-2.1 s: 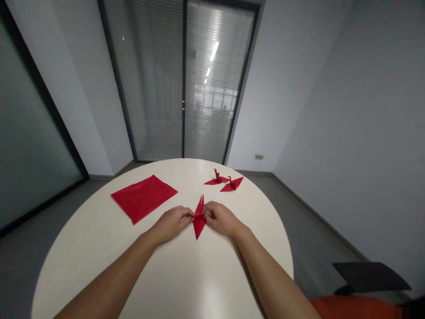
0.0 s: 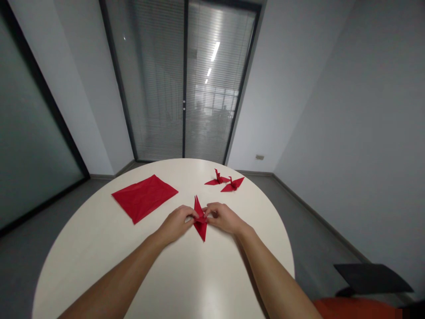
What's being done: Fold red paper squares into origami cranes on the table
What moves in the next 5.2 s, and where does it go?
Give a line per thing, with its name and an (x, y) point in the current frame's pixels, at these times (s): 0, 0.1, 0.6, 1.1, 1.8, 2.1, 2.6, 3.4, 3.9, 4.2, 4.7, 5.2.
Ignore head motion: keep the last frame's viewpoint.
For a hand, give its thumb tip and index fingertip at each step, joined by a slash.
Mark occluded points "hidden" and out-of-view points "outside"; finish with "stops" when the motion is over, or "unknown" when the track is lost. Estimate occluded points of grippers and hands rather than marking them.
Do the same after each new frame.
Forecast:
partly folded red paper crane: (200, 220) (200, 219) (199, 217) (200, 217) (200, 217) (200, 217) (199, 215) (199, 214) (202, 209) (199, 216) (201, 219) (202, 217)
left hand: (195, 219)/(200, 220) (196, 218)/(199, 220) (195, 213)/(195, 217) (195, 213)/(196, 205) (197, 211)/(198, 213) (199, 210)/(199, 213) (199, 211)/(199, 212) (198, 208)/(198, 208) (198, 215)/(202, 205) (191, 217)/(198, 216) (195, 224)/(200, 220) (195, 221)/(202, 222)
right hand: (205, 219)/(204, 220) (205, 219)/(204, 221) (202, 212)/(204, 218) (201, 209)/(204, 208) (202, 208)/(200, 208) (202, 207)/(201, 209) (199, 213)/(199, 208) (202, 211)/(202, 208) (209, 211)/(204, 210) (199, 226)/(195, 218) (213, 221)/(197, 217) (214, 221)/(199, 214)

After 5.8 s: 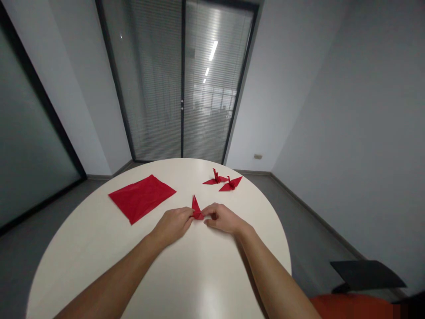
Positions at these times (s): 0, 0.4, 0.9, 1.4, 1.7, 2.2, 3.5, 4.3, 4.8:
left hand: (192, 218)/(197, 217) (193, 215)/(195, 217) (192, 211)/(190, 219) (192, 212)/(189, 215) (192, 212)/(192, 213) (195, 211)/(193, 209) (197, 209)/(202, 207) (199, 211)/(202, 211) (200, 210)/(201, 213)
right hand: (208, 222)/(198, 220) (203, 214)/(203, 218) (202, 215)/(204, 218) (200, 216)/(200, 209) (200, 216)/(200, 213) (203, 208)/(204, 207) (199, 208)/(199, 205) (200, 205)/(201, 203) (202, 202)/(205, 207)

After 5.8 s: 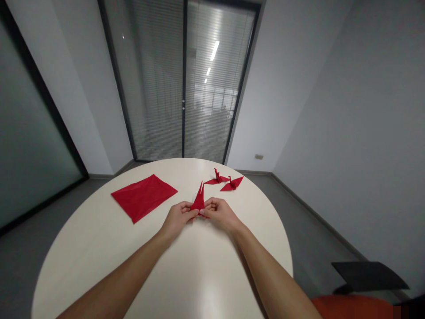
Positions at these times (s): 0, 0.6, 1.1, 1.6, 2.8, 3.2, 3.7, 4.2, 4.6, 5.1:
partly folded red paper crane: (199, 202) (201, 203) (202, 204) (203, 204) (203, 218) (200, 219) (199, 220) (201, 219) (197, 216) (199, 220)
right hand: (200, 212)/(202, 209) (200, 213)/(204, 210) (199, 217)/(202, 210) (199, 214)/(200, 208) (205, 203)/(204, 202) (204, 204)/(202, 202) stops

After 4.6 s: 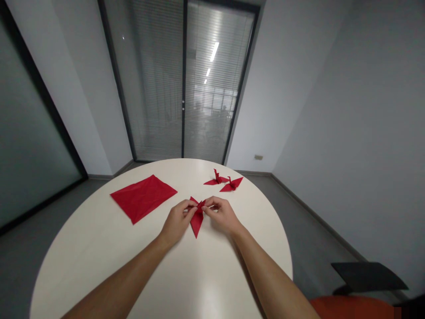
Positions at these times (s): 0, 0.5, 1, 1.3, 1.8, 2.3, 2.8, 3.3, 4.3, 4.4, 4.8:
partly folded red paper crane: (197, 217) (198, 222) (198, 220) (197, 219) (198, 214) (195, 207) (199, 210) (197, 207) (201, 207) stops
left hand: (197, 208)/(199, 209) (197, 210)/(199, 210) (197, 208)/(197, 209) (195, 204)/(193, 207) (198, 208)/(196, 207) (196, 209)/(197, 206) (196, 205)/(193, 201) (197, 205)/(197, 200) (200, 210)/(195, 210) (200, 210)/(195, 211) (200, 209)/(198, 198)

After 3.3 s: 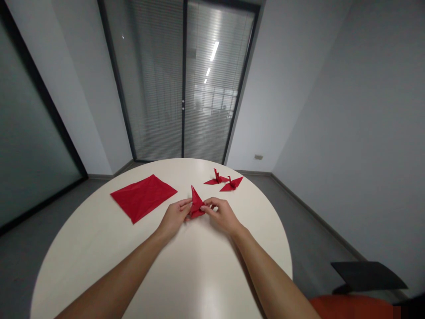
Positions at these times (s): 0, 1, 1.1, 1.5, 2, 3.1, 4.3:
left hand: (197, 204)/(197, 199) (199, 208)/(194, 209) (199, 209)/(195, 210) (200, 207)/(197, 197) (199, 208)/(198, 208) (199, 206)/(191, 207) (198, 202)/(197, 202)

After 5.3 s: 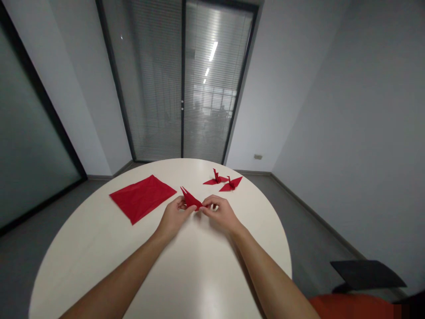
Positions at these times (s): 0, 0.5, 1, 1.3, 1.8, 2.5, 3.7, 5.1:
partly folded red paper crane: (192, 201) (199, 214) (196, 213) (198, 214) (197, 213) (195, 209) stops
left hand: (196, 205)/(192, 197) (195, 217)/(200, 216) (196, 221)/(198, 219) (191, 219)/(195, 220) (193, 220)/(194, 219) (193, 213)/(190, 218) (194, 213)/(195, 213) (194, 216)/(194, 205)
right hand: (201, 208)/(201, 208) (201, 216)/(201, 216) (203, 220)/(201, 220) (206, 227)/(199, 218) (203, 219)/(199, 219) (198, 214)/(201, 219) (201, 214)/(202, 213) (201, 215)/(201, 210)

